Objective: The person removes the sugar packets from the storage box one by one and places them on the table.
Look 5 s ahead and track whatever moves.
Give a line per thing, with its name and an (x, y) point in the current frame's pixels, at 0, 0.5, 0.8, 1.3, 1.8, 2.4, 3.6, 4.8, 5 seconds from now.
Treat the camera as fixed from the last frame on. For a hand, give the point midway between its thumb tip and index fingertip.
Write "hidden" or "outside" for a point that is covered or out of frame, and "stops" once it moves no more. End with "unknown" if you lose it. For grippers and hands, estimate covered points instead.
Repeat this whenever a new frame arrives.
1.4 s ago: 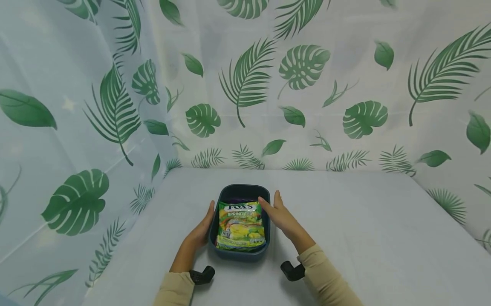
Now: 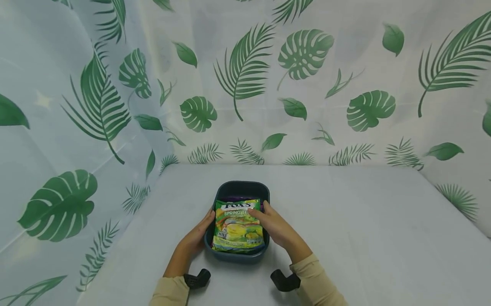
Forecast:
green Fox's candy packet: (238, 225) (237, 224) (237, 223) (235, 222) (237, 220) (242, 213) (269, 192) (303, 187) (304, 189)
right hand: (265, 204) (263, 204) (260, 203) (256, 208) (260, 209) (267, 202) (297, 188) (328, 182) (329, 183)

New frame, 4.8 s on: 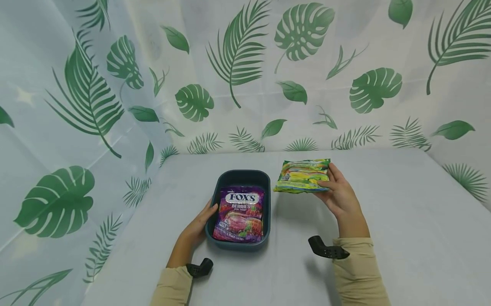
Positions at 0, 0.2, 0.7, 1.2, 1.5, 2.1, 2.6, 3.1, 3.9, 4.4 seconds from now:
green Fox's candy packet: (303, 176) (304, 177) (302, 182) (301, 186) (300, 188) (299, 191) (300, 192) (300, 193) (303, 194) (304, 195)
right hand: (329, 170) (330, 171) (330, 175) (327, 177) (324, 179) (321, 180) (321, 181) (322, 182) (325, 180) (327, 183)

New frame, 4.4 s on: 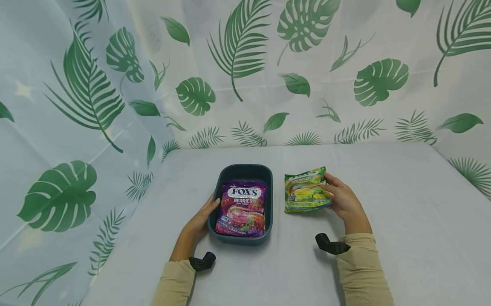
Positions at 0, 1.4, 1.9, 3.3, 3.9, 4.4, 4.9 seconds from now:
right hand: (330, 178) (332, 184) (332, 178) (288, 172) (266, 185) (263, 192) (263, 193)

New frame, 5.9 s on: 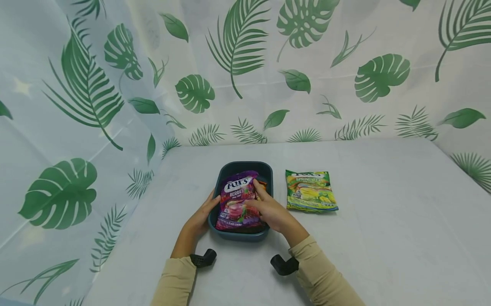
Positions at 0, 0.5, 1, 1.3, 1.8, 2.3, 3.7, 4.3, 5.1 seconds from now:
right hand: (258, 189) (256, 190) (257, 191) (258, 192) (258, 192) (260, 191) (263, 188) (265, 188) (270, 182)

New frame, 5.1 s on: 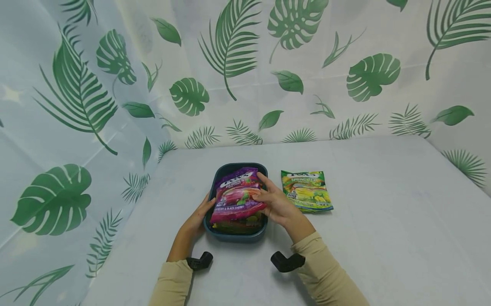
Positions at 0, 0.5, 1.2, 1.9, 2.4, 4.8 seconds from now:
purple Fox's berries candy packet: (237, 196) (256, 173) (285, 162) (332, 157) (363, 165) (358, 188)
right hand: (265, 183) (286, 165) (317, 156) (367, 154) (400, 163) (393, 187)

